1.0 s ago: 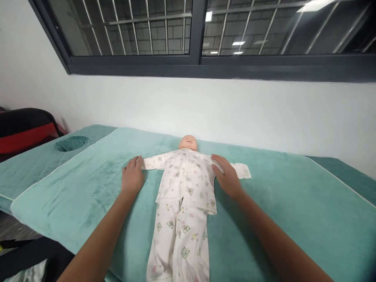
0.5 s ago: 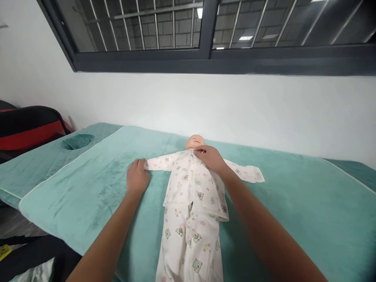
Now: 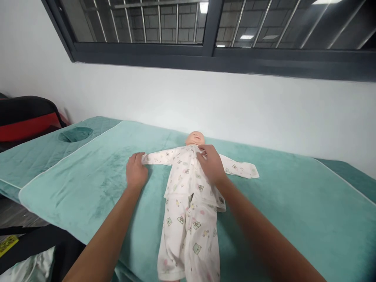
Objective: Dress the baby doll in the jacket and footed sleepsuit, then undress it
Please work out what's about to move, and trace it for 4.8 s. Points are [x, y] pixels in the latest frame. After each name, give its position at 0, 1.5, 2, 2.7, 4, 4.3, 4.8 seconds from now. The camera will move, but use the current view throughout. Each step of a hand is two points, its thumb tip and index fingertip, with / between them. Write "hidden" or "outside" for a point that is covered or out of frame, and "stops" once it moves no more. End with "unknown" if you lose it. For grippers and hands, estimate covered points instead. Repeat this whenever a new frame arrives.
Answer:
baby doll: [193, 170] [193, 170] [193, 171] [197, 159] stops
white baby jacket with bear print: [193, 174] [194, 171] [193, 169] [199, 161] stops
white baby jacket with teal print: hidden hidden hidden hidden hidden [201, 186] [281, 194]
white baby pants with teal print: hidden hidden hidden hidden hidden [218, 168] [305, 211]

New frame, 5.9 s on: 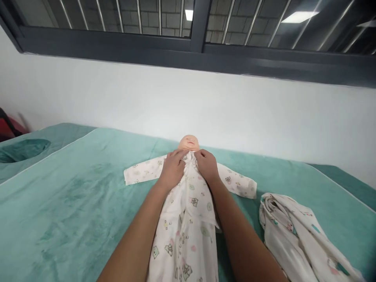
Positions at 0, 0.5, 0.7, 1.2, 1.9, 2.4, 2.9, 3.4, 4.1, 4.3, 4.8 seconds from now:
white baby jacket with bear print: [190, 184] [187, 188] [187, 187] [188, 189] [187, 191] [192, 185] [221, 189] [223, 205] [211, 172] [210, 168] [160, 187]
left hand: [181, 161]/[190, 152] [183, 165]/[193, 162] [183, 165]/[193, 162] [184, 170]/[194, 171] [188, 180]/[191, 182] [193, 183]/[195, 171] [144, 160]/[145, 156] [164, 160]/[165, 154] [152, 159]/[155, 158] [152, 159]/[154, 157] [139, 166]/[145, 157]
right hand: [197, 153]/[197, 160] [191, 168]/[194, 170] [194, 168]/[194, 170] [200, 173]/[201, 177] [198, 186]/[199, 190] [201, 180]/[203, 185] unknown

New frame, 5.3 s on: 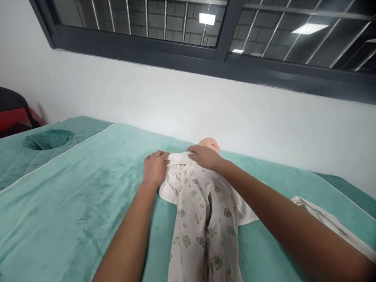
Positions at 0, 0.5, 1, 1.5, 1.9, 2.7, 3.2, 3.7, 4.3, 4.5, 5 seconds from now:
baby doll: [204, 174] [201, 169] [195, 166] [191, 165] [184, 164] [190, 171] [194, 167] stops
white baby jacket with bear print: [172, 182] [233, 193] [235, 196] [236, 190] [235, 189] [248, 200] stops
white baby pants with bear print: [205, 226] [205, 226] [205, 226] [205, 226] [205, 226] [205, 226] [204, 235] [204, 247] [208, 268] [206, 277] outside
left hand: [167, 160]/[170, 156] [163, 164]/[167, 157] [228, 173]/[226, 170] [223, 164]/[224, 160] [218, 156]/[217, 153] [213, 158]/[209, 154] [196, 167]/[189, 169] [190, 197]/[184, 191] [193, 238]/[185, 213] [193, 249]/[182, 235] outside/[196, 254]
right hand: [191, 155]/[188, 153] [238, 175]/[232, 167] [239, 172]/[235, 169] [244, 169]/[238, 167] [249, 169]/[245, 165] [249, 164]/[246, 160] [215, 177]/[217, 175] [222, 195]/[222, 196] [225, 237]/[224, 229] [224, 252]/[230, 248] outside/[229, 263]

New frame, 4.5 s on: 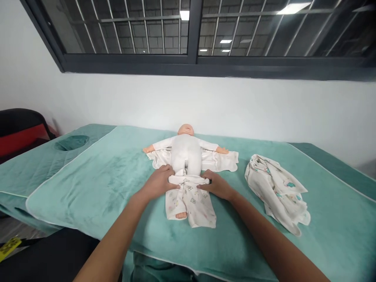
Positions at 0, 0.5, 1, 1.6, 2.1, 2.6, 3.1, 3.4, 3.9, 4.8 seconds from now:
baby doll: [186, 150] [186, 150] [186, 150] [186, 150] [186, 150] [186, 150] [186, 150] [186, 150] [188, 151] [137, 139]
white baby pants with bear print: [189, 200] [190, 204] [200, 235] [187, 220] [176, 201] [161, 155] [156, 187] [159, 194] [159, 183] [159, 183]
left hand: [179, 185]/[173, 181] [182, 229]/[179, 184] [176, 233]/[185, 199] [167, 232]/[176, 208] [149, 143]/[146, 140] [139, 143]/[143, 145] [151, 171]/[153, 167] [160, 164]/[160, 165] [180, 142]/[179, 148] [122, 144]/[121, 140]
right hand: [199, 186]/[204, 185] [206, 228]/[202, 190] [213, 234]/[198, 213] [200, 208]/[212, 194] [182, 130]/[198, 134] [174, 101]/[176, 111] [178, 146]/[178, 140] [188, 136]/[194, 133] [185, 128]/[185, 133] [157, 128]/[161, 133]

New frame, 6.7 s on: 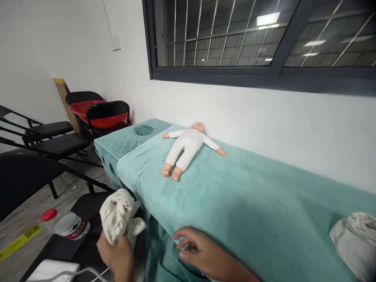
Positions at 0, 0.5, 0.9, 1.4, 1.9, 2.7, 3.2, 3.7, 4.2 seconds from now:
white baby jacket with bear print: [128, 222] [129, 210] [129, 204] stops
white baby jacket with teal print: [354, 244] [354, 244] outside outside [356, 250] [292, 238] [283, 232] [280, 233] [293, 222]

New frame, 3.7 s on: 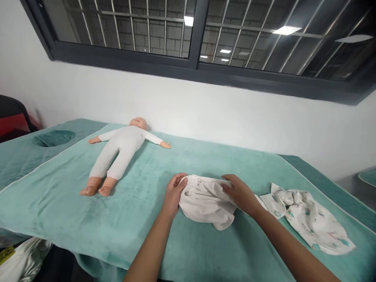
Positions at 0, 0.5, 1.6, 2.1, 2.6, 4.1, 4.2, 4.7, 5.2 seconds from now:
white baby jacket with teal print: [207, 201] [212, 194] [192, 214] [187, 179] [187, 176] [182, 176] [181, 175] [182, 171] [188, 172]
left hand: [187, 179]/[186, 176] [179, 180]/[185, 171] [149, 172]/[145, 175] [177, 169]/[181, 167] [180, 164]/[177, 157] [163, 158]/[167, 153] [154, 157]/[156, 153] [169, 162]/[172, 159] [164, 164]/[163, 164]
right hand: [224, 184]/[222, 179] [244, 174]/[241, 170] [236, 178]/[234, 182] [194, 174]/[191, 166] [192, 164]/[196, 157] [180, 165]/[181, 159] [180, 165]/[181, 159] [173, 168]/[170, 166] [176, 169]/[172, 167]

